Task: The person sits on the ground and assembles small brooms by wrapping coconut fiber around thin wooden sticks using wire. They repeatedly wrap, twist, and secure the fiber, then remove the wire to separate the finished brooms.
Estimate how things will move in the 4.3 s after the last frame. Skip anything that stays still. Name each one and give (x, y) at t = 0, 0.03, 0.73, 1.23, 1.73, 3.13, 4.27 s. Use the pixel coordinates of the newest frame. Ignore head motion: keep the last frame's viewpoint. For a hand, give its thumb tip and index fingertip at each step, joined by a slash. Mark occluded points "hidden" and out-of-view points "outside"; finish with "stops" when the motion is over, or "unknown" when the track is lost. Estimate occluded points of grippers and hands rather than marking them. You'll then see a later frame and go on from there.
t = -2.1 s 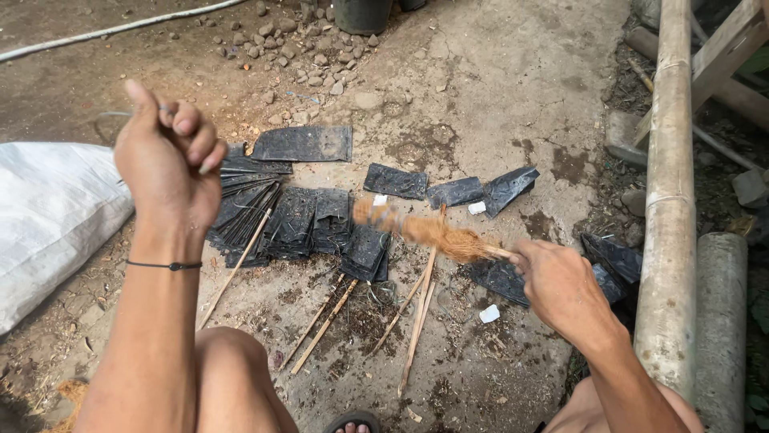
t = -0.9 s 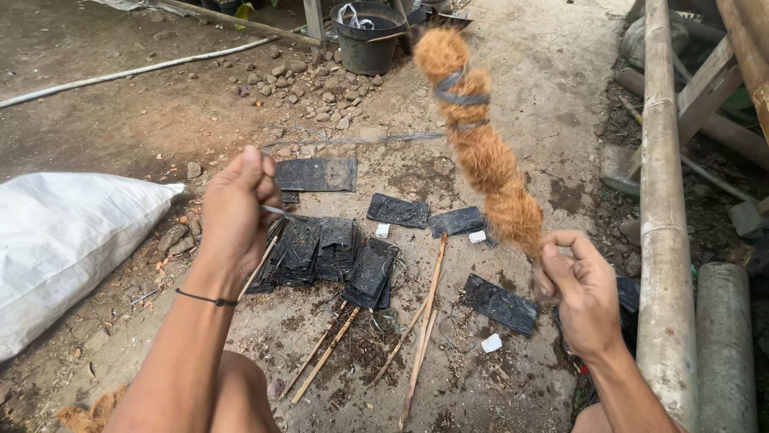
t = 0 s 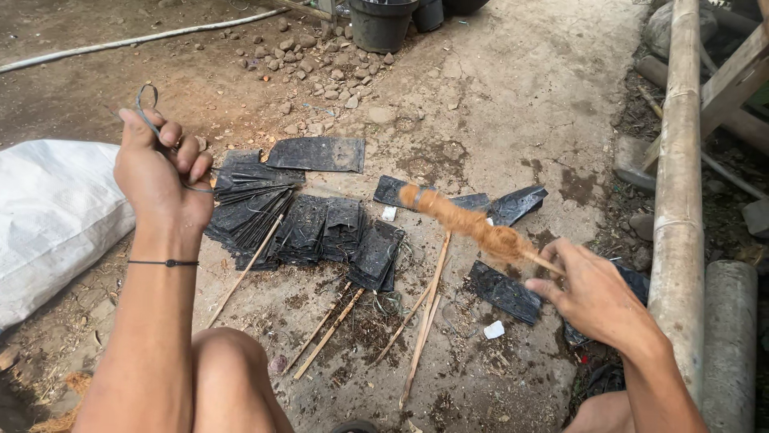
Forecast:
gray binding wire strip: (156, 132) (157, 136) (150, 156) (153, 217) hidden hidden hidden
roll of brown coconut fiber: (463, 221) (466, 217) (524, 132) (519, 140) (514, 147) (215, 143) (130, 260)
thin pale wooden stick: (529, 255) (531, 252) (570, 211) (572, 215) (574, 219) (369, 269) (367, 299)
left hand: (115, 111)/(153, 124) (112, 112)/(150, 125) (90, 116)/(132, 137) (143, 179)/(160, 187) (271, 172)/(271, 172) (193, 95)/(199, 110) (156, 191)/(134, 201)
right hand: (533, 275)/(550, 270) (535, 273)/(551, 266) (573, 229)/(567, 231) (533, 216)/(528, 224) (548, 237)/(553, 230) (445, 330)/(440, 336) (490, 328)/(488, 293)

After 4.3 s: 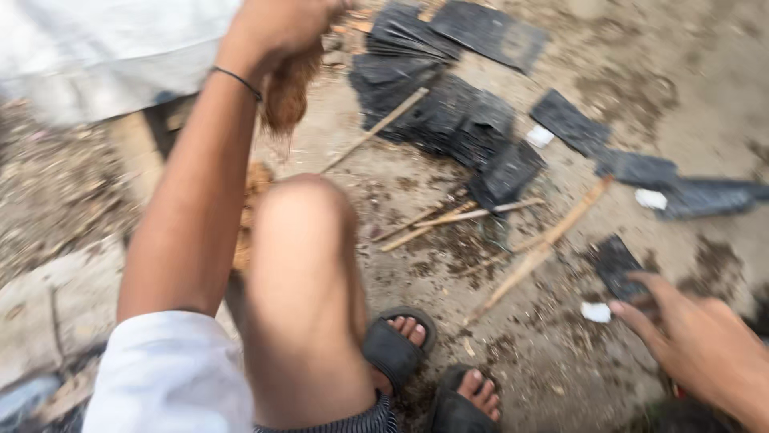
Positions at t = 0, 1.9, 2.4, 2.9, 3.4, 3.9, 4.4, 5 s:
long flat bamboo stick: (547, 241) (549, 261) (561, 254) (590, 189) (676, 99) (753, 101) (723, 83) (644, 88)
short thin wire tie: hidden hidden (569, 243) (588, 184) (660, 138) (715, 143) (747, 75) outside
right hand: (619, 313)/(637, 277) (509, 296)/(512, 282) (538, 281)/(554, 269) (554, 235)/(568, 214) (569, 215)/(594, 186) (600, 224)/(617, 203) (621, 228)/(620, 213) (601, 235)/(621, 223)

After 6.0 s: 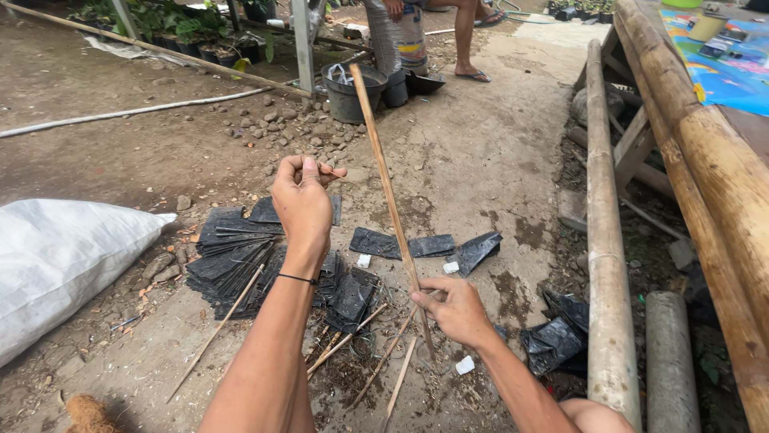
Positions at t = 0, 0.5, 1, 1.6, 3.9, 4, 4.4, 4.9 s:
roll of brown coconut fiber: hidden hidden hidden hidden outside outside outside (189, 263)
long flat bamboo stick: (393, 210) (434, 220) (444, 237) (460, 189) hidden (378, 250) (366, 239) (295, 230)
short thin wire tie: (322, 166) (397, 178) hidden hidden hidden hidden hidden hidden
left hand: (310, 155)/(321, 163) (391, 184)/(397, 194) (363, 231)/(370, 213) (388, 262)/(401, 247) outside outside outside (183, 319)/(137, 285)
right hand: (413, 297)/(409, 290) (425, 279)/(419, 279) (433, 275)/(423, 276) (442, 271)/(428, 272) unknown

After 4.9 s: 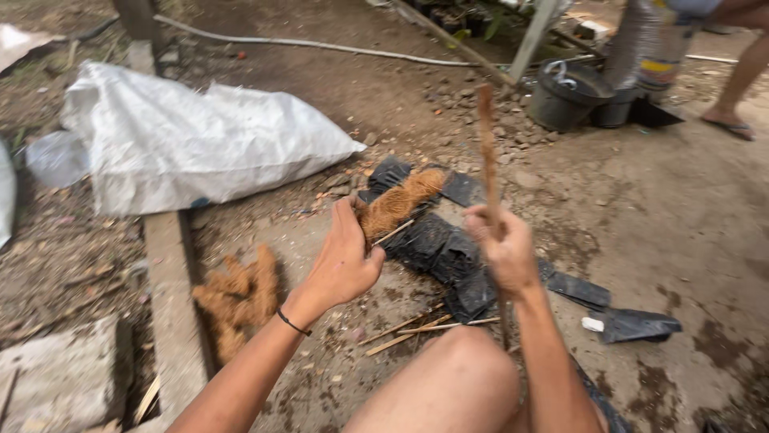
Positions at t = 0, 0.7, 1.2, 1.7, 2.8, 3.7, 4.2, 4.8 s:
roll of brown coconut fiber: (399, 202) (631, 213) (621, 219) (565, 202) (638, 226) (575, 188) (624, 205) (603, 202)
long flat bamboo stick: (494, 216) (672, 256) (655, 247) (606, 224) (672, 254) (592, 223) (649, 248) (631, 238)
small tuft of coconut fiber: hidden (538, 235) (294, 235) hidden hidden hidden hidden hidden
small tuft of coconut fiber: hidden hidden hidden hidden hidden hidden (577, 207) (537, 196)
left hand: (376, 245)/(360, 201) (545, 248)/(549, 215) (322, 239)/(315, 223) (551, 233)/(542, 204) (386, 188)/(392, 182) (540, 218)/(539, 189) (578, 205)/(579, 191) (531, 191)/(540, 187)
right hand: (469, 220)/(470, 217) (668, 226)/(679, 219) (647, 221)/(652, 225) (570, 210)/(573, 195) (644, 235)/(661, 242) (568, 205)/(580, 190) (637, 213)/(645, 220) (620, 215)/(618, 215)

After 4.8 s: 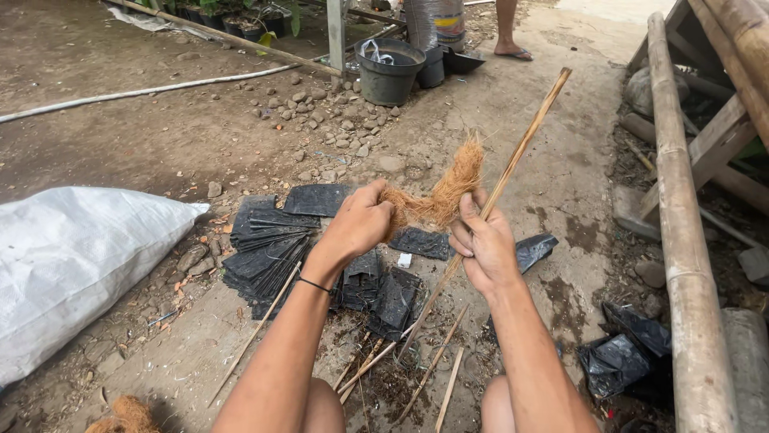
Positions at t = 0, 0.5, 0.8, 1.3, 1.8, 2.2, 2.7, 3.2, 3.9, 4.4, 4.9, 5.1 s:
roll of brown coconut fiber: (449, 190) (456, 207) (459, 188) (393, 235) (367, 234) (432, 226) (469, 225) (477, 228) (459, 231) (454, 228) (454, 243) (459, 239)
long flat bamboo stick: (485, 214) (493, 233) (482, 240) (422, 283) (420, 230) (467, 211) (518, 226) (529, 229) (511, 233) (505, 231) (483, 238) (508, 234)
small tuft of coconut fiber: (392, 207) (371, 263) (289, 303) hidden hidden hidden hidden hidden hidden hidden hidden hidden
small tuft of coconut fiber: hidden hidden hidden hidden hidden hidden hidden hidden (423, 249) (407, 239) (412, 245) (406, 234)
left hand: (384, 206)/(390, 195) (355, 269)/(366, 256) (253, 312)/(269, 297) (135, 393)/(121, 364) (370, 254)/(356, 227) (426, 257)/(406, 234) (425, 238)/(431, 222) (455, 263)/(453, 229) (464, 258)/(447, 237) (437, 245)/(435, 238) (426, 247)/(426, 238) (417, 236)/(417, 230)
right hand: (469, 198)/(467, 196) (476, 214)/(477, 222) (472, 201)/(474, 206) (401, 238)/(408, 233) (395, 245)/(388, 228) (434, 231)/(432, 223) (497, 226)/(496, 228) (506, 222)/(507, 228) (480, 223)/(471, 215) (467, 246)/(464, 225) (452, 246)/(461, 222) (460, 242)/(476, 238)

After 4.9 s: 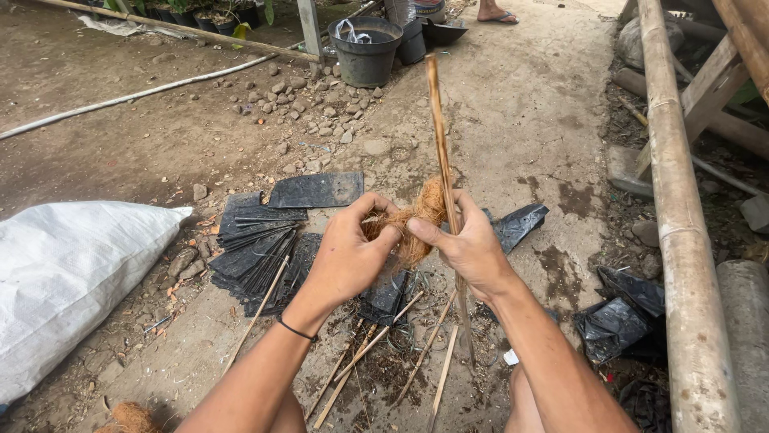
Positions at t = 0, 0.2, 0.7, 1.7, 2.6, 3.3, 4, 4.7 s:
roll of brown coconut fiber: (421, 219) (426, 214) (426, 193) (372, 219) (361, 217) (366, 206) (381, 198) (382, 184)
long flat bamboo stick: (452, 210) (476, 204) (489, 215) (417, 198) (414, 199) (419, 212) (436, 202) (420, 215)
small tuft of coconut fiber: (376, 225) (369, 214) (336, 196) hidden hidden hidden hidden hidden
left hand: (391, 226)/(391, 216) (380, 215)/(380, 209) (337, 193)/(340, 191) (170, 356)/(145, 348) (325, 231)/(340, 223) (330, 212)/(326, 198) (374, 218)/(351, 199) (376, 216)/(362, 205)
right hand: (418, 222)/(430, 196) (427, 217)/(446, 211) (459, 195)/(469, 200) (373, 230)/(388, 189) (381, 218)/(383, 203) (388, 209)/(390, 205) (409, 185)/(412, 189) (409, 171)/(407, 200)

